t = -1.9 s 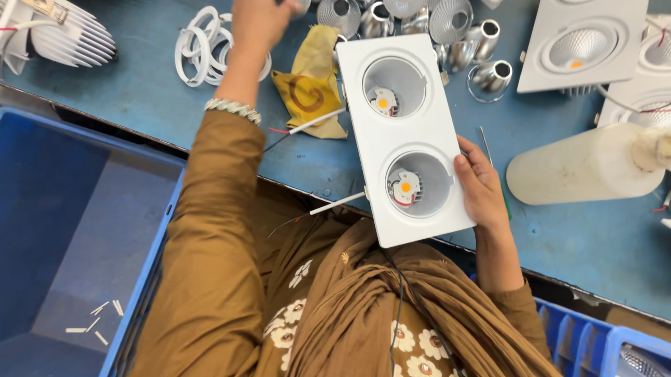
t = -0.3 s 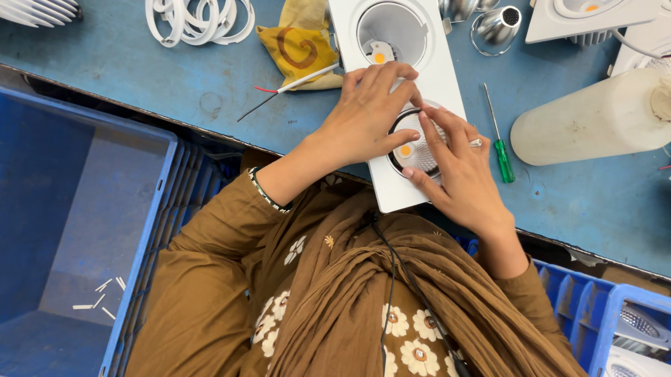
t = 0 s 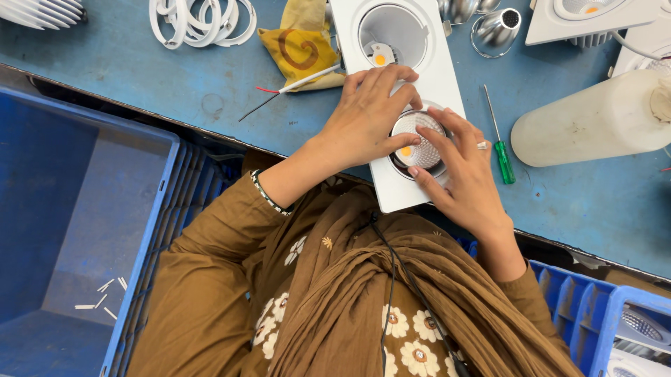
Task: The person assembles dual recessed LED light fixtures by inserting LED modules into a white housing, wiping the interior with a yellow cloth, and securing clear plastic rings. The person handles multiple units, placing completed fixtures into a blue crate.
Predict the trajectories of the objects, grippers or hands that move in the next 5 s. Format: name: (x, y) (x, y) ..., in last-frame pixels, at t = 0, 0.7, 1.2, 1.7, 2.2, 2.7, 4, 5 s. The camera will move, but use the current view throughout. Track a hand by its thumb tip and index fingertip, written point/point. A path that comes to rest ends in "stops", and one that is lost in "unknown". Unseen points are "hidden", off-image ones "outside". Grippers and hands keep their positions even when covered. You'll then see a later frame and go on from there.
faceted silver reflector cup: (496, 31) (496, 31) (496, 31) (496, 31) (496, 31) (496, 31) (496, 31) (513, 62)
left hand: (415, 143)/(414, 104) (418, 149)/(410, 112) (413, 140)/(411, 108) (411, 138)/(409, 110) (409, 144)/(415, 56) (411, 146)/(418, 58) (459, 113)/(469, 39) (513, 67)/(504, 47)
right hand: (415, 171)/(420, 131) (420, 177)/(427, 166) (423, 176)/(428, 164) (420, 176)/(426, 159) (426, 193)/(424, 163) (418, 189)/(422, 170) (420, 185)/(414, 164) (414, 188)/(412, 168)

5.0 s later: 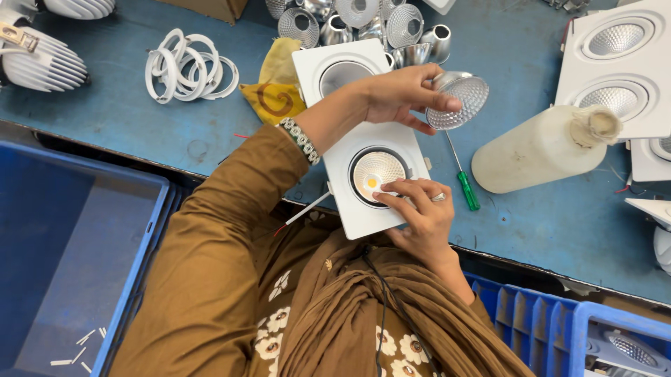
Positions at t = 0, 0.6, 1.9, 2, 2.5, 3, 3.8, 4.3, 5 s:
faceted silver reflector cup: (379, 177) (380, 179) (379, 182) (377, 181) (392, 184) stops
faceted silver reflector cup: (457, 101) (355, 91) (358, 91) (356, 89) (351, 95) (330, 109) stops
left hand: (455, 105)/(450, 89) (357, 89)/(355, 63) (337, 111)/(365, 101) (343, 111)/(365, 95) (328, 72)/(318, 54) (326, 97)/(295, 64) (321, 114)/(299, 63) (321, 114)/(300, 65) (332, 91)/(317, 65)
right hand: (382, 213)/(377, 194) (387, 216)/(379, 197) (392, 237)/(390, 206) (400, 213)/(401, 182) (352, 171)/(360, 111) (349, 181)/(342, 122) (341, 161)/(344, 117) (340, 160)/(339, 114) (338, 160)/(340, 111)

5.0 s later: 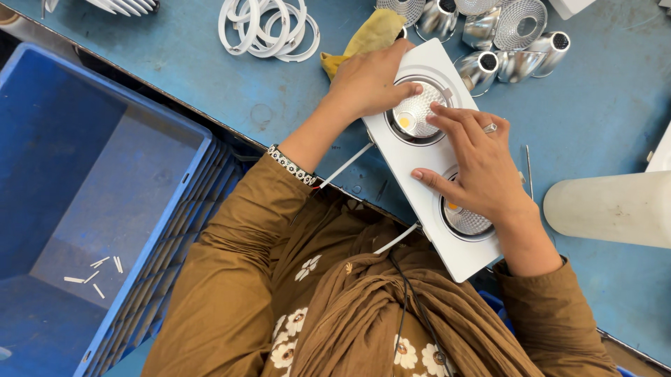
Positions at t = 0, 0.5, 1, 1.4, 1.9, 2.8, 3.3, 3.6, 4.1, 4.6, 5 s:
left hand: (418, 89)/(409, 54) (413, 98)/(414, 52) (411, 103)/(412, 55) (413, 109)/(413, 57) (413, 102)/(412, 54) (416, 98)/(402, 77) (411, 104)/(402, 79) (411, 103)/(399, 79) (412, 101)/(400, 76) (403, 94)/(402, 79) (401, 92)/(397, 81)
right hand: (414, 174)/(431, 120) (416, 177)/(429, 127) (418, 166)/(435, 122) (426, 157)/(437, 118) (425, 159)/(428, 120) (424, 162)/(428, 125) (419, 161)/(429, 124) (409, 178)/(426, 125) (405, 180)/(412, 138) (418, 167)/(428, 135) (417, 167)/(426, 131)

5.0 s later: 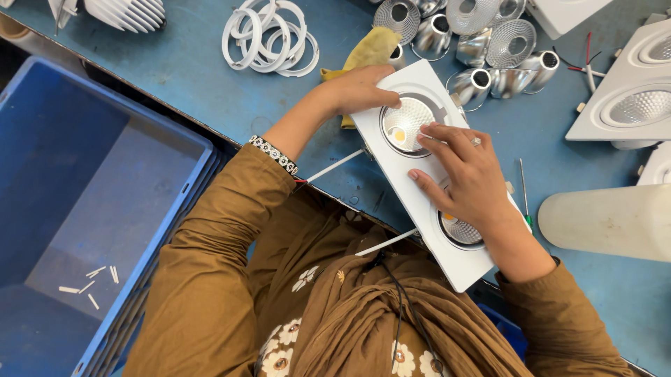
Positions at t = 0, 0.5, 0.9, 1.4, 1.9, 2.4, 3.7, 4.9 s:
faceted silver reflector cup: (462, 224) (460, 224) (460, 224) (461, 225) (457, 227) (457, 226) (454, 229) (466, 206)
left hand: (398, 103)/(394, 93) (400, 116)/(398, 92) (402, 120)/(394, 93) (405, 115)/(394, 94) (407, 116)/(395, 95) (409, 105)/(401, 90) (408, 117)/(405, 102) (317, 40)/(312, 40)
right hand: (413, 174)/(421, 140) (407, 179)/(413, 152) (410, 175)/(420, 145) (405, 179)/(418, 142) (403, 179)/(413, 144) (409, 171)/(416, 150) (392, 206)/(407, 149) (478, 189)/(486, 164)

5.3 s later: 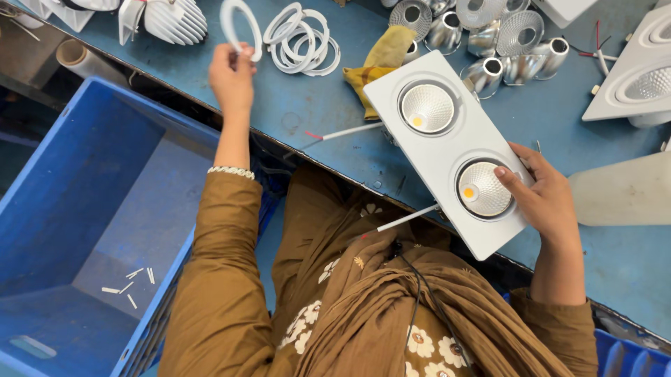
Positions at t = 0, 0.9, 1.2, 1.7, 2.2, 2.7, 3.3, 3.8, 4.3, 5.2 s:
faceted silver reflector cup: (485, 188) (491, 182) (488, 190) (456, 175) (450, 174) (451, 173) (451, 173) (446, 171) (441, 170) (452, 179)
faceted silver reflector cup: (428, 108) (437, 97) (434, 106) (440, 83) (435, 80) (438, 81) (437, 80) (434, 79) (438, 76) (434, 83)
white ring with clear lens: (241, 28) (256, 76) (267, 78) (382, 122) (455, 171) (454, 172) (458, 174) (447, 171) (438, 169) (452, 179)
white ring with clear lens: (284, 24) (284, 24) (284, 24) (284, 24) (284, 24) (284, 24) (284, 24) (284, 24) (284, 24) (260, 13)
left hand: (251, 49)/(247, 49) (258, 118)/(260, 62) (266, 111)/(266, 55) (378, 162)/(387, 84) (446, 209)/(471, 137) (453, 209)/(463, 136) (490, 191)/(484, 108) (517, 185)/(509, 115) (441, 106)/(446, 64) (255, 30)/(251, 24)
right hand: (498, 171)/(510, 149) (510, 171)/(512, 145) (519, 176)/(509, 156) (499, 168)/(489, 156) (517, 162)/(484, 152) (519, 162)/(484, 151) (527, 162)/(483, 151) (540, 166)/(481, 150) (511, 164)/(480, 151) (506, 175)/(488, 163)

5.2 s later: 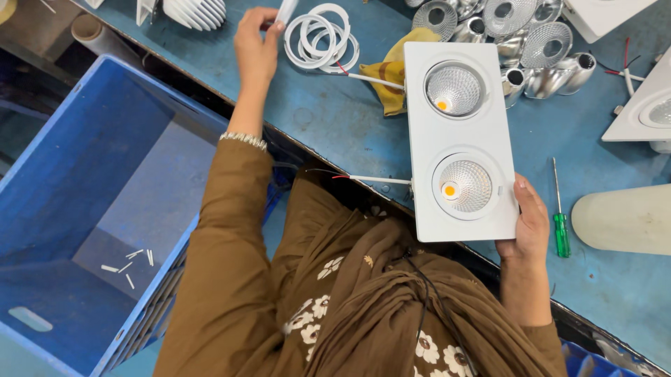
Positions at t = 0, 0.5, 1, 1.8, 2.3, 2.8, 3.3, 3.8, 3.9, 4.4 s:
faceted silver reflector cup: (465, 185) (466, 183) (471, 183) (466, 183) (471, 199) stops
faceted silver reflector cup: (454, 89) (457, 85) (462, 87) (459, 87) (450, 101) (449, 102) (450, 104) stops
white ring with clear lens: (465, 185) (466, 183) (471, 183) (466, 183) (471, 199) stops
white ring with clear lens: (285, 10) (244, 38) (248, 56) (249, 24) (456, 99) (453, 101) (453, 103) stops
left hand: (280, 27)/(276, 21) (241, 52)/(242, 47) (224, 71)/(236, 63) (273, 45)/(231, 3) (441, 128)/(473, 53) (429, 130)/(462, 63) (429, 133)/(463, 66) (448, 142)/(474, 61) (453, 144)/(478, 65) (451, 137)/(478, 71)
right hand: (521, 183)/(503, 171) (532, 180)/(502, 170) (545, 180)/(506, 169) (496, 180)/(501, 161) (500, 193)/(504, 164) stops

